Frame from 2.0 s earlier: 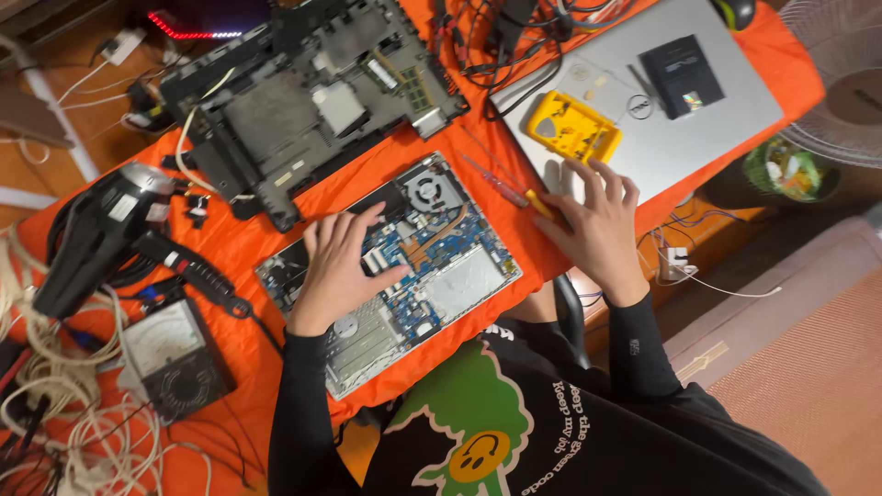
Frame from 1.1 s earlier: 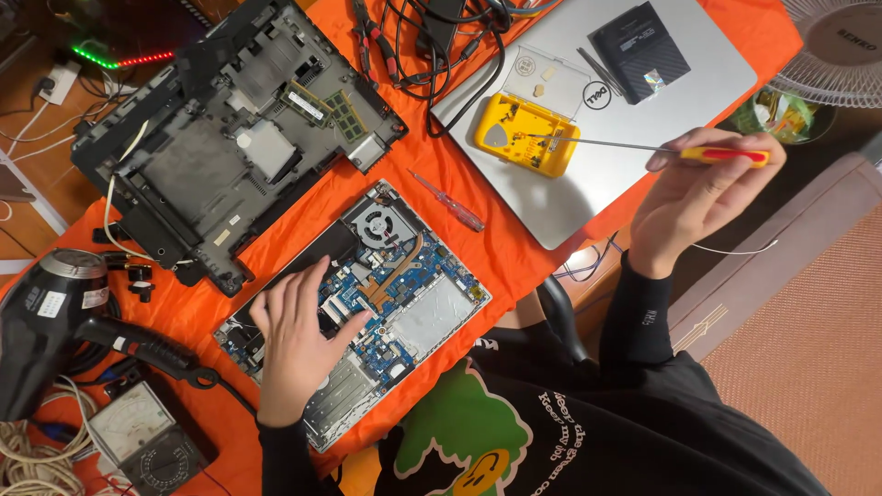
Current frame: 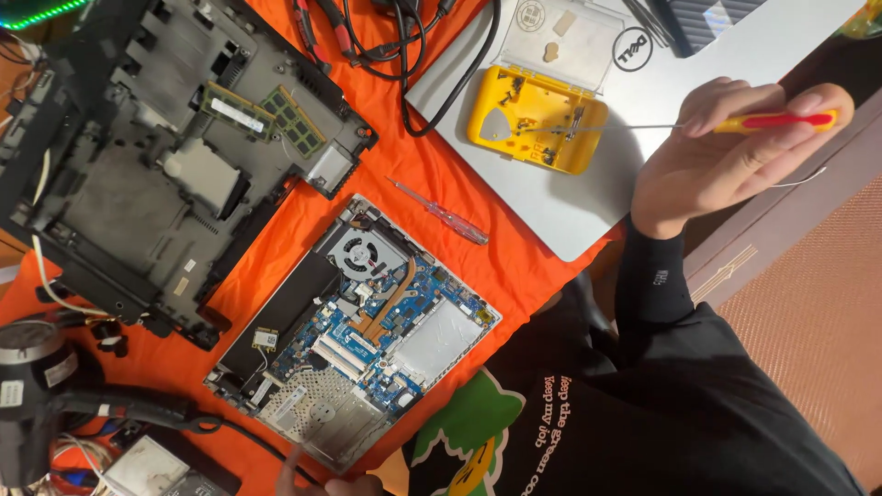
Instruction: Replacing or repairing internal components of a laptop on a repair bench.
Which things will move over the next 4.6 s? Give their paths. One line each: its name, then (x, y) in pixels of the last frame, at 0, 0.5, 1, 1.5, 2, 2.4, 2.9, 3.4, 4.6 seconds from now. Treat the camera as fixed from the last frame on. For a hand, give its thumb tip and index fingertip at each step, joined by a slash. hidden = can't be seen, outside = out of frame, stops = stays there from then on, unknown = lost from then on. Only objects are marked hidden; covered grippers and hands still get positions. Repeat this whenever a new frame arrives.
long screwdriver with yellow and red handle: (703, 127) (678, 134) (693, 129) (686, 129) (692, 120) (696, 114) (701, 102) stops
left hand: (337, 467)/(315, 457) (321, 469)/(293, 458) (327, 463)/(295, 453) (341, 495)/(307, 471) outside/(322, 471) outside/(331, 472) outside/(335, 476) outside/(338, 470) (363, 493)/(340, 467)
right hand: (799, 132)/(782, 101) (764, 152)/(755, 112) (788, 147)/(801, 92) (781, 132)/(774, 99) (789, 118)/(764, 102) (795, 103)/(774, 89) (802, 98)/(795, 74) (796, 97)/(776, 78) (801, 93)/(783, 74)

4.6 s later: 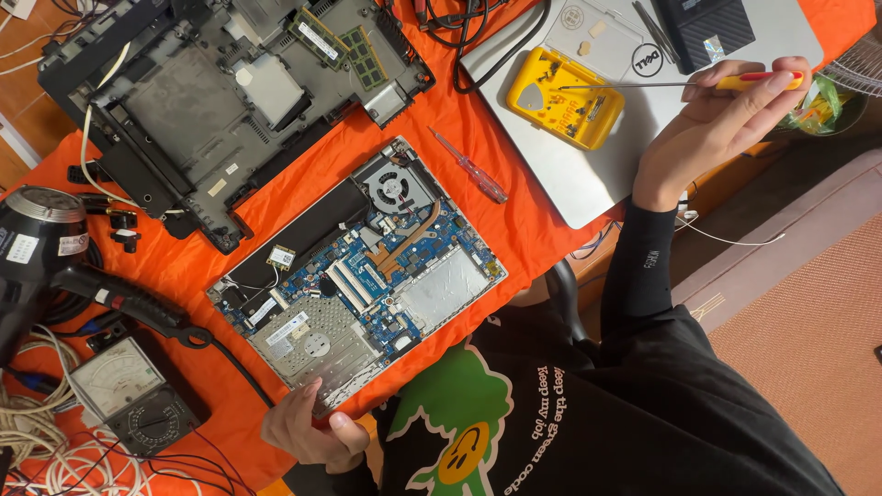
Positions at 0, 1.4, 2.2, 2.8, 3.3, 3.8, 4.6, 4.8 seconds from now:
long screwdriver with yellow and red handle: (697, 84) (680, 25) (426, 26) (343, 166) (327, 211) (318, 219) stops
left hand: (331, 413)/(311, 386) (145, 285)/(123, 279) (320, 295)/(298, 258) (319, 282)/(299, 260) stops
right hand: (776, 83)/(763, 69) (760, 23)/(729, 22) outside (364, 122)/(360, 118) (337, 190)/(344, 171) (326, 203)/(326, 180) (324, 214)/(322, 189) (323, 213)/(322, 188)

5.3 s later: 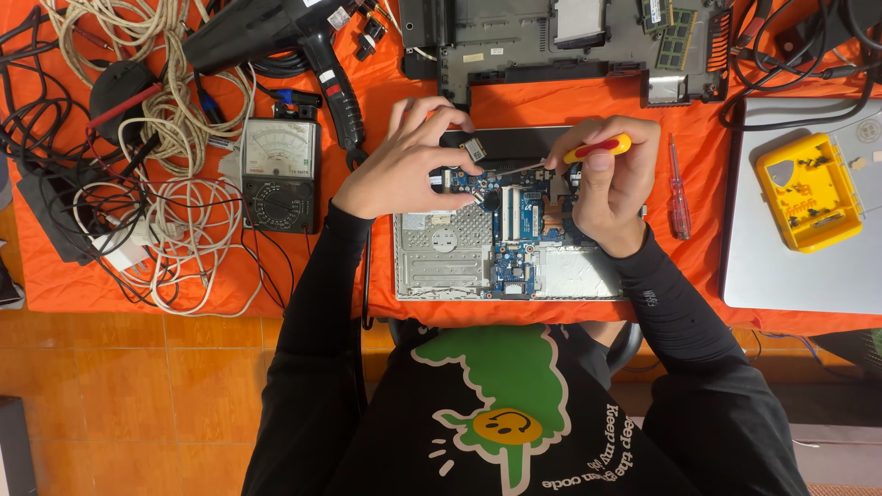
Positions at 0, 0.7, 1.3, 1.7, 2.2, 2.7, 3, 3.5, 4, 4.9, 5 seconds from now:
long screwdriver with yellow and red handle: (566, 157) (563, 163) (508, 179) (461, 192) (463, 186) (474, 183) (480, 181) (492, 178) (486, 180) (496, 183) (496, 183)
left hand: (467, 206)/(468, 180) (467, 205)/(467, 181) (472, 193)/(472, 158) (472, 206)/(475, 148) (459, 204)/(460, 171) (416, 107)/(420, 91) (362, 64)/(386, 67) (333, 49)/(374, 52) (332, 42)/(341, 17) (293, 39)/(338, 24) (293, 41)/(338, 23)
right hand: (592, 157)/(600, 137) (590, 164)/(595, 142) (473, 184)/(450, 159) (466, 208)/(431, 177) (485, 193)/(443, 170) (525, 189)/(449, 177) (490, 223)/(454, 190) (499, 204)/(459, 168) stops

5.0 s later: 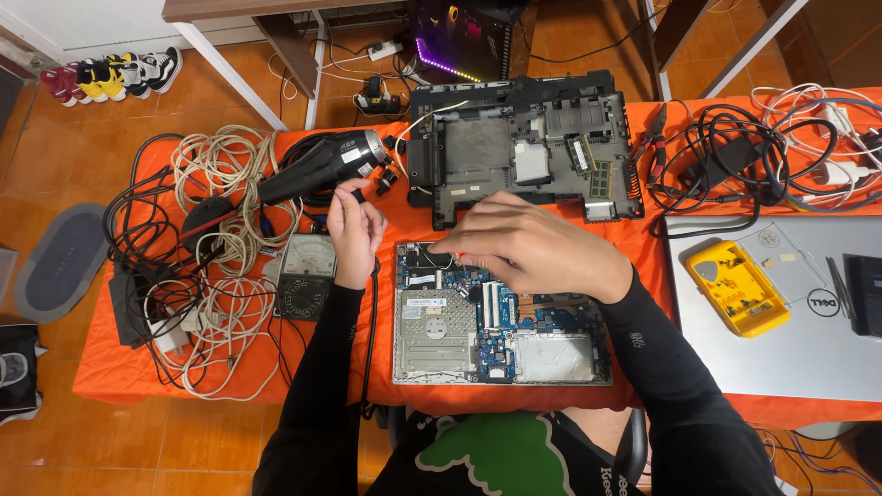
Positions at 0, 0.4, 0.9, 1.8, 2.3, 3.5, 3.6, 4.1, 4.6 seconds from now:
long screwdriver with yellow and red handle: (459, 258) (458, 256) hidden hidden (460, 259) (458, 268) (452, 268) (676, 234) (737, 332)
left hand: (340, 191)/(370, 184) (347, 191)/(370, 186) (348, 190)/(374, 187) (351, 192)/(375, 191) (372, 200)/(386, 195) (381, 203)/(392, 200) (381, 201)/(390, 199) (414, 204)/(415, 199) (493, 328)/(511, 263)
right hand: (462, 270)/(435, 250) (466, 268)/(434, 248) (466, 269)/(436, 250) (475, 264)/(438, 255) (471, 266)/(439, 255) (462, 290)/(449, 270) (458, 290)/(442, 270) (713, 236)/(722, 228) (741, 335)/(753, 342)

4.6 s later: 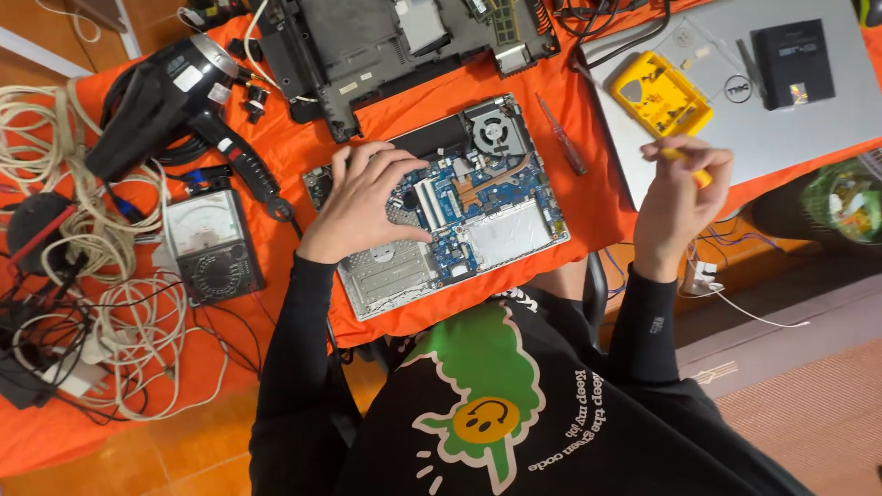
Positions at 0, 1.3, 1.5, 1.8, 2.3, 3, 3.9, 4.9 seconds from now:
long screwdriver with yellow and red handle: (673, 154) (564, 131) stops
short black cable with white connector: (456, 161) (456, 162) (445, 161) (444, 162) (442, 163) (439, 165) (434, 170) (433, 173)
right hand: (679, 160)/(691, 164) (474, 151)/(472, 135) (447, 160)/(449, 149) (448, 163)/(451, 154) (449, 164)/(452, 154) (450, 171)/(450, 161) (446, 175)/(446, 165) (448, 180)/(444, 166)

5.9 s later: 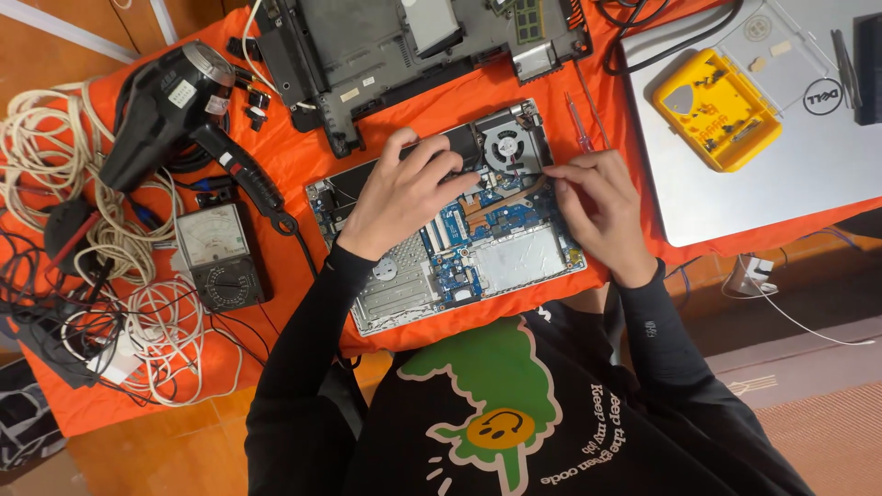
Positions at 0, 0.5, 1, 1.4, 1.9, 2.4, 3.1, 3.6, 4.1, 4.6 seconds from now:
short black cable with white connector: (484, 176) (482, 173) (469, 164) (474, 145) (481, 178) stops
left hand: (449, 183)/(471, 176) (474, 184)/(470, 175) (461, 164)/(455, 158) (469, 148)/(465, 139) (453, 188)/(474, 172) (458, 189)/(473, 177) (478, 191)/(471, 180) (478, 187)/(477, 178) (479, 187)/(479, 157) (468, 181)/(475, 175)
right hand: (562, 184)/(554, 171) (551, 187)/(544, 172) (516, 187)/(512, 169) (513, 182)/(512, 163) (509, 185)/(514, 153) (510, 183)/(513, 154) (512, 181)/(510, 157) (510, 181)/(511, 156) (513, 187)/(514, 160) (504, 196)/(524, 163)

